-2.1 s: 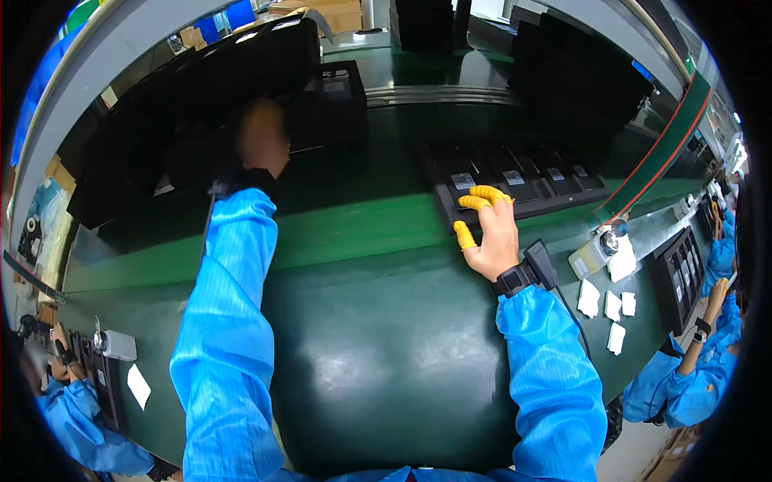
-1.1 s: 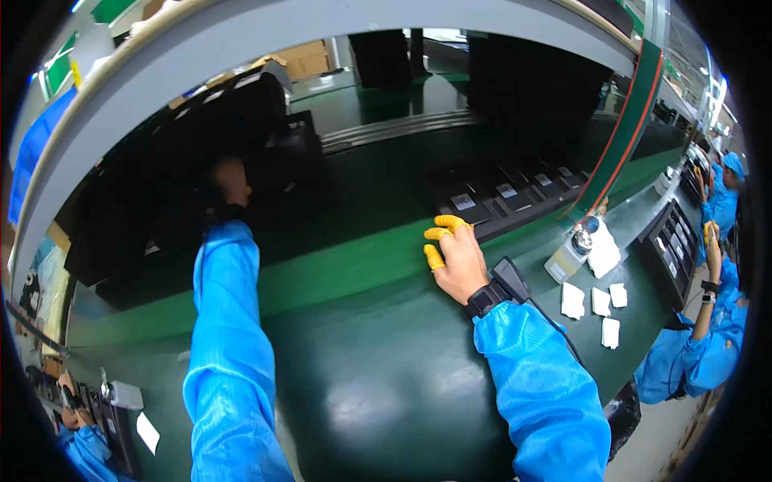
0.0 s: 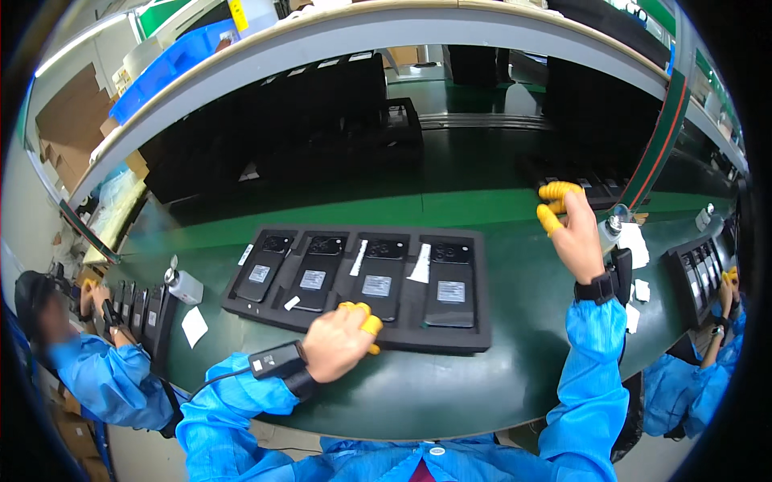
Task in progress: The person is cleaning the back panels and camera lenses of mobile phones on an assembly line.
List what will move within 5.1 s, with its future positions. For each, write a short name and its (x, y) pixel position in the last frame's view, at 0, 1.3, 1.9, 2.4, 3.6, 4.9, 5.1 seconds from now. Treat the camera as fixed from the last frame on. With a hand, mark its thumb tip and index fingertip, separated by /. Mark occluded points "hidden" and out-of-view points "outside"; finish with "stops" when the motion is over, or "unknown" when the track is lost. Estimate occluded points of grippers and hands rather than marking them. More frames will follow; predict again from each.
black foam phone tray: (359, 289) (403, 343) (403, 341) (408, 348) stops
gray smartphone: (263, 266) (282, 336) (293, 342) (304, 344) (304, 346) (314, 301) (312, 300)
gray smartphone with small sticker: (316, 274) (365, 346) (376, 349) stops
gray smartphone: (379, 278) (446, 345) stops
gray smartphone: (450, 284) (530, 332) (534, 330) (524, 328) (516, 343) (510, 296) (508, 296)
left hand: (375, 350)/(374, 327) (254, 347)/(242, 339) (266, 356)/(253, 344) (255, 321)/(239, 308) (328, 303)/(314, 299) (338, 266)/(317, 250) (350, 270)/(337, 250)
right hand: (541, 212)/(545, 196) (561, 331)/(572, 316) (564, 324)/(572, 311) (581, 288)/(593, 267) (482, 288)/(498, 285) (483, 257)/(497, 233) (442, 262)/(452, 250)

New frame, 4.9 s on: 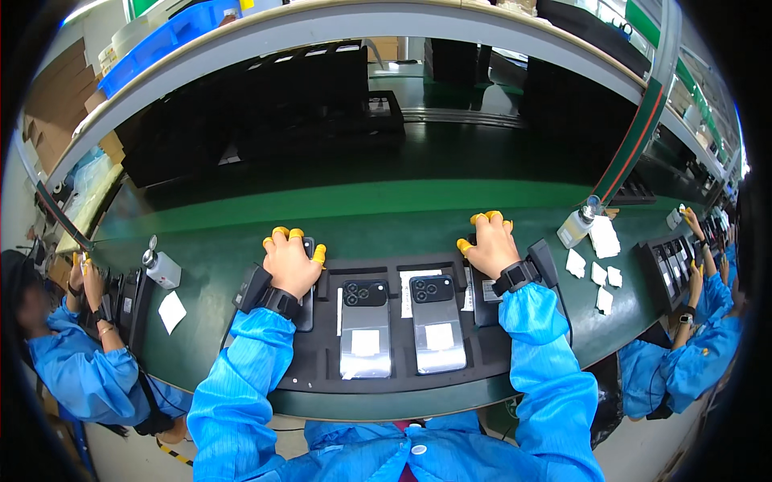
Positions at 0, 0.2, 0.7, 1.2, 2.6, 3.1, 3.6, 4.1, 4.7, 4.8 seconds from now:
gray smartphone with small sticker: (365, 329) (365, 329) (364, 331) (360, 327) hidden (359, 287) stops
gray smartphone: (437, 324) (437, 324) (435, 328) (435, 323) (433, 285) stops
left hand: (319, 251)/(297, 236) (333, 253)/(321, 233) (377, 297)/(370, 280) (378, 292)/(357, 273) unknown
right hand: (462, 243)/(474, 221) (423, 246)/(433, 234) (406, 288)/(416, 288) (398, 290)/(421, 264) (404, 254)/(419, 235) (406, 252)/(420, 236) (459, 247)/(473, 233) (461, 232)/(480, 221) (475, 327)/(476, 310) (480, 324)/(478, 309)

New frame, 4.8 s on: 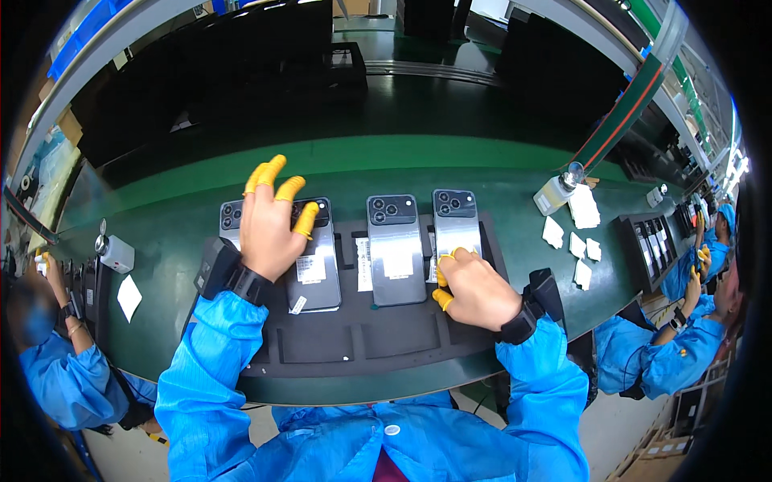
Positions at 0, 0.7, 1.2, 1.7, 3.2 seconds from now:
clear protective films: (457, 247) (459, 249) (502, 178) (404, 236) (333, 241)
left hand: (304, 209)/(297, 182) (445, 358)/(465, 314) (460, 356)/(471, 302) (377, 396)/(399, 368) (332, 387)/(332, 348)
right hand: (449, 294)/(446, 277) (482, 257)/(476, 262) (498, 196)/(495, 189) (393, 301)/(389, 284) (321, 300)/(322, 287)

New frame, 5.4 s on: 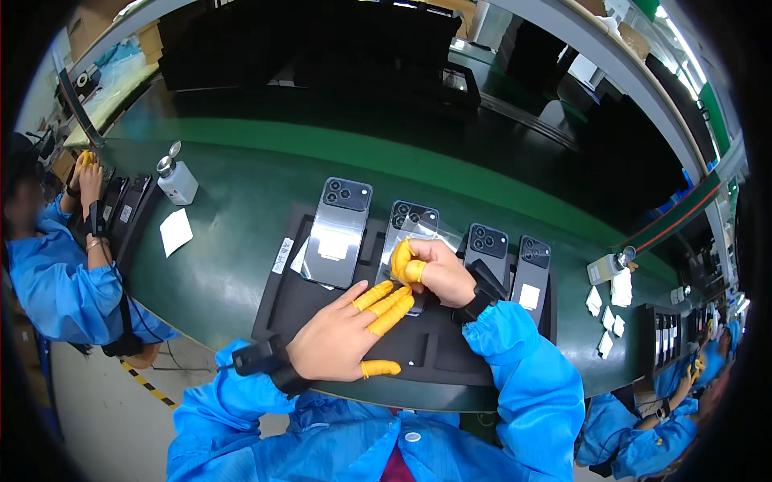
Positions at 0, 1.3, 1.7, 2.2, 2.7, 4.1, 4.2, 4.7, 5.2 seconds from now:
clear protective films: (420, 241) (348, 232) (638, 266) (616, 424) (531, 422) hidden hidden hidden hidden
folded white wipe: (594, 301) (594, 301) (594, 301) (594, 301) (594, 301) (587, 284) (586, 286) (618, 261) (620, 262)
left hand: (396, 366)/(407, 303) (366, 326)/(338, 266) (353, 324)/(328, 264) (324, 306)/(312, 261) (365, 313)/(371, 249) (418, 320)/(457, 263) (427, 348)/(465, 298) (408, 402)/(437, 372) outside
right hand: (402, 273)/(397, 276) (347, 215)/(343, 225) (688, 288)/(684, 268) (597, 419)/(602, 422) (524, 423)/(522, 426) (605, 287)/(594, 271) (595, 284)/(592, 271) (616, 271)/(616, 262) (620, 269)/(618, 256)

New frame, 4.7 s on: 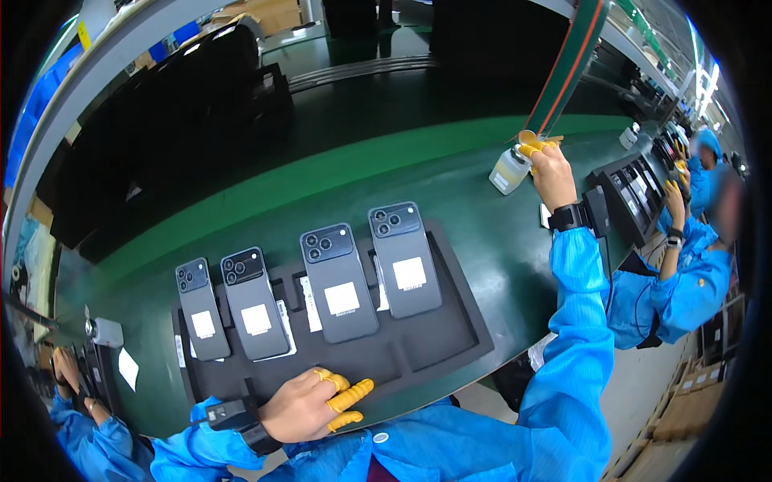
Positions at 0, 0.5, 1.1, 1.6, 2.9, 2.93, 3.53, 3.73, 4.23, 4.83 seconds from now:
folded white wipe: (528, 149) (531, 149) (390, 242) (394, 247) (396, 260) (392, 256) (410, 254) (409, 247) (412, 254) (321, 257)
left hand: (355, 423)/(365, 385) (75, 154)/(75, 131) (391, 381)/(416, 340) (407, 375)/(418, 333) (387, 373)/(421, 329) (388, 372)/(422, 329) (390, 371)/(422, 329) (388, 370)/(421, 332) (393, 368)/(420, 333) (331, 374)/(364, 337)
right hand: (534, 160)/(527, 152) (536, 157)/(526, 145) (413, 258)/(396, 239) (414, 269)/(393, 244) (418, 287)/(398, 262) (417, 286)/(397, 260) (432, 270)/(409, 249) (432, 266)/(409, 247) (431, 269)/(412, 253) (348, 277)/(329, 261)

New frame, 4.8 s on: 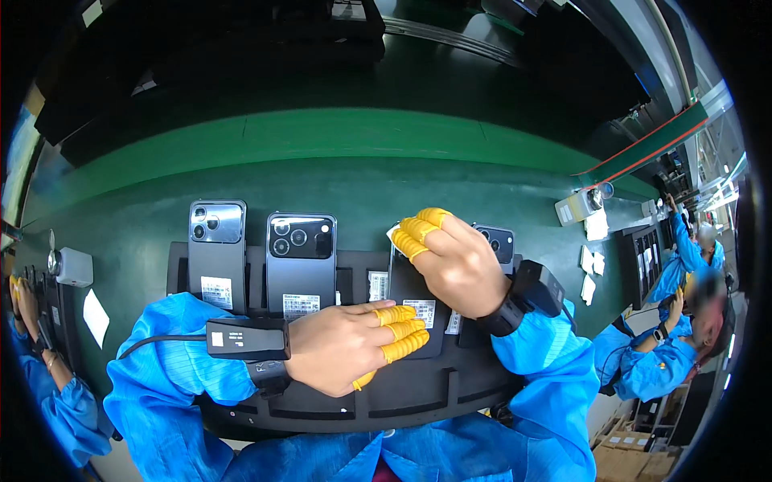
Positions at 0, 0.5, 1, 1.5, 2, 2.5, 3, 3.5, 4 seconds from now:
folded white wipe: (396, 236) (411, 247) (426, 261) (397, 250) (404, 256) (402, 248) (340, 234) (341, 232) (344, 248)
left hand: (374, 370)/(423, 337) (370, 369)/(424, 336) (375, 364)/(424, 336) (387, 361)/(424, 331) (384, 359)/(411, 332) (386, 346)/(423, 307) (331, 352)/(375, 319) (332, 351)/(374, 321) (328, 356)/(369, 323)
right hand: (422, 268)/(408, 245) (435, 273)/(418, 250) (450, 289)/(432, 262) (432, 287)/(418, 263) (430, 295)/(421, 277) (431, 268)/(413, 247) (362, 263)/(357, 253) (376, 267)/(362, 249) (382, 295)/(353, 271)

